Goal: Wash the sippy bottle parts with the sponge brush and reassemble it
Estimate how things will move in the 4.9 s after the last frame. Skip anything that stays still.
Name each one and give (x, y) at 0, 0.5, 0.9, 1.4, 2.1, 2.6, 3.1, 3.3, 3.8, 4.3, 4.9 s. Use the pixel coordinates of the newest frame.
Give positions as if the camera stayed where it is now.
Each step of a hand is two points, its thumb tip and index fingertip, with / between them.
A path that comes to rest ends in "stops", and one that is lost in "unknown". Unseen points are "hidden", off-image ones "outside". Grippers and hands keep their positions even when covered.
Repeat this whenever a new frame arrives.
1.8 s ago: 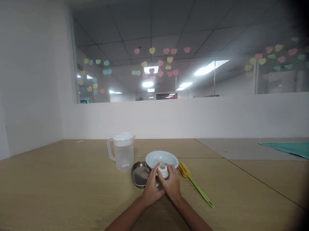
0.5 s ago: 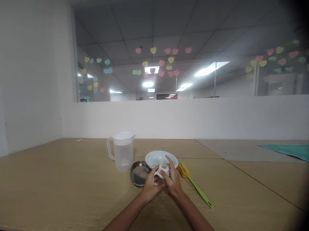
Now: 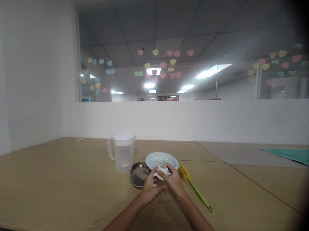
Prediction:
white screw collar: (163, 169) (162, 171) (170, 164) (181, 163) (181, 168) (180, 160) (179, 160) (173, 161) (167, 159) (169, 158) (171, 164)
clear nipple with weighted straw: (163, 164) (162, 166) (171, 161) (186, 163) (186, 166) (186, 159) (179, 157) (173, 158) (168, 156) (168, 152) (158, 160)
left hand: (168, 188)/(161, 166) (168, 189)/(162, 166) (168, 189)/(162, 168) (167, 189)/(161, 168) (167, 190)/(161, 168) (168, 189)/(163, 169) (167, 189)/(162, 169) (166, 190)/(163, 169) (172, 158)/(175, 151) (170, 148)/(172, 152) (162, 165)/(160, 156)
right hand: (159, 170)/(160, 165) (158, 173)/(159, 167) (167, 167)/(169, 159) (179, 161)/(186, 161) (177, 163)/(182, 166) (178, 154)/(185, 160) (174, 158)/(180, 157) (169, 160)/(173, 157) (169, 159)/(169, 152) (167, 160)/(169, 153) (168, 162)/(172, 161)

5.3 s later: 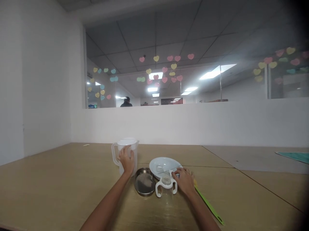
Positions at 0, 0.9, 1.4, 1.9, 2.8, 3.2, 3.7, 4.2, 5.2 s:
translucent lidded pitcher: (127, 157) (136, 157) (140, 157) (142, 154) (143, 158) (142, 158) (127, 159) stops
right hand: (173, 171)/(173, 175) (183, 169)/(181, 171) (185, 169)/(182, 171) (178, 169)/(173, 167) (159, 180)/(162, 171) (160, 179)/(162, 171) (160, 179)/(161, 171) (160, 179)/(161, 173) (192, 176)/(190, 177)

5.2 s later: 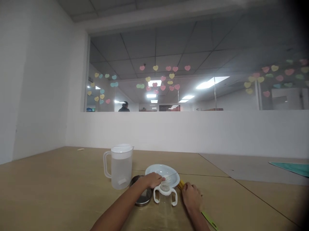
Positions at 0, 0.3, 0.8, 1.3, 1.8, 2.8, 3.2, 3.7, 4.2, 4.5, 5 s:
clear nipple with weighted straw: hidden hidden (161, 176) (148, 169) (146, 172) (149, 175) (149, 175) (144, 168) (140, 174) (139, 179) hidden
yellow sponge brush with green handle: (195, 202) (196, 201) (195, 186) (185, 177) (172, 176) (176, 173) (177, 174) (173, 177) (178, 176) stops
left hand: (165, 179)/(162, 185) (163, 183)/(163, 184) (163, 185)/(163, 176) (152, 171)/(151, 169) (149, 173)/(149, 173) (151, 174)/(152, 176) (151, 174)/(151, 177) (144, 169)/(145, 168) (140, 173)/(141, 173) (140, 178)/(142, 177) (145, 178)/(146, 175)
right hand: (187, 184)/(186, 185) (189, 186)/(190, 184) (193, 185)/(194, 179) (185, 182)/(184, 170) (175, 180)/(169, 176) (179, 176)/(174, 172) (180, 178)/(174, 173) (177, 180)/(171, 176) (184, 182)/(180, 176) (181, 180)/(178, 176) (182, 183)/(177, 178)

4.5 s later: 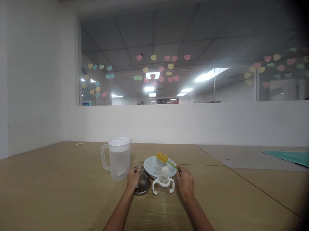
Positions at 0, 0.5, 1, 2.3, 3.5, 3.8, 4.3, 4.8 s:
clear nipple with weighted straw: (138, 171) hidden hidden (133, 176) stops
clear bottle cap: (157, 168) (157, 168) (157, 168) (158, 167) (145, 161) (152, 164) (140, 165) (140, 170)
yellow sponge brush with green handle: (176, 166) (175, 168) (171, 172) (178, 167) (170, 172) (170, 171) (175, 169) (182, 165)
left hand: (139, 170)/(141, 169) (144, 170)/(145, 166) (149, 171)/(150, 169) (160, 167)/(161, 167) (144, 161)/(143, 156) (152, 166)/(150, 158) (141, 165)/(140, 159) (140, 174)/(140, 165)
right hand: (179, 170)/(176, 167) (180, 172)/(175, 168) (178, 173)/(172, 172) (182, 169)/(178, 166) (177, 171)/(173, 170) (178, 172)/(173, 171) (181, 171)/(176, 168) (187, 163)/(186, 165)

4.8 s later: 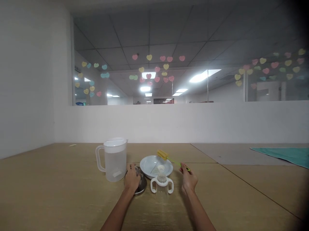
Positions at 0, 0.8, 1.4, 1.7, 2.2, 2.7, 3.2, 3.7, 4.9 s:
white screw collar: (161, 168) (161, 168) (161, 168) (161, 168) (161, 168) (161, 168) (150, 174) (151, 173) (149, 168)
yellow sponge brush with green handle: (177, 164) (175, 167) (175, 167) (178, 166) (179, 168) (171, 168) (171, 170) stops
left hand: (136, 174)/(136, 165) (144, 169)/(148, 168) (155, 174)/(154, 168) (153, 164)/(153, 163) (137, 167)/(139, 168) (137, 173)/(139, 172) (146, 173)/(151, 170) (147, 173)/(149, 162) (146, 172)/(150, 172)
right hand: (182, 161)/(182, 164) (181, 161)/(177, 165) (184, 161)/(179, 165) (192, 162)/(185, 166) (190, 162)/(185, 167) (173, 164)/(170, 167) (181, 162)/(176, 167) (182, 161)/(177, 167) (167, 170)/(166, 170)

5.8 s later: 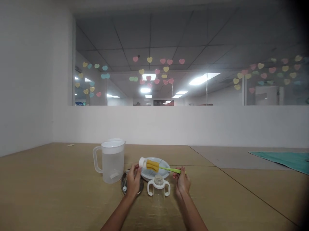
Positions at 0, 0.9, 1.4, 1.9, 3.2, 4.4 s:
white screw collar: (142, 162) (136, 171) (137, 177) (138, 178) (137, 176) (135, 183)
yellow sponge brush with green handle: (168, 169) (169, 172) (170, 172) (170, 172) (173, 173) (182, 174)
left hand: (139, 167)/(141, 165) (137, 174)/(139, 165) (139, 181)/(137, 172) (136, 176)/(137, 175) (136, 171)/(135, 173) (163, 190)/(161, 177)
right hand: (182, 164)/(178, 169) (182, 167)/(179, 171) (182, 168)/(179, 171) (182, 168)/(180, 171) (184, 171)/(183, 174) (190, 166)/(187, 173)

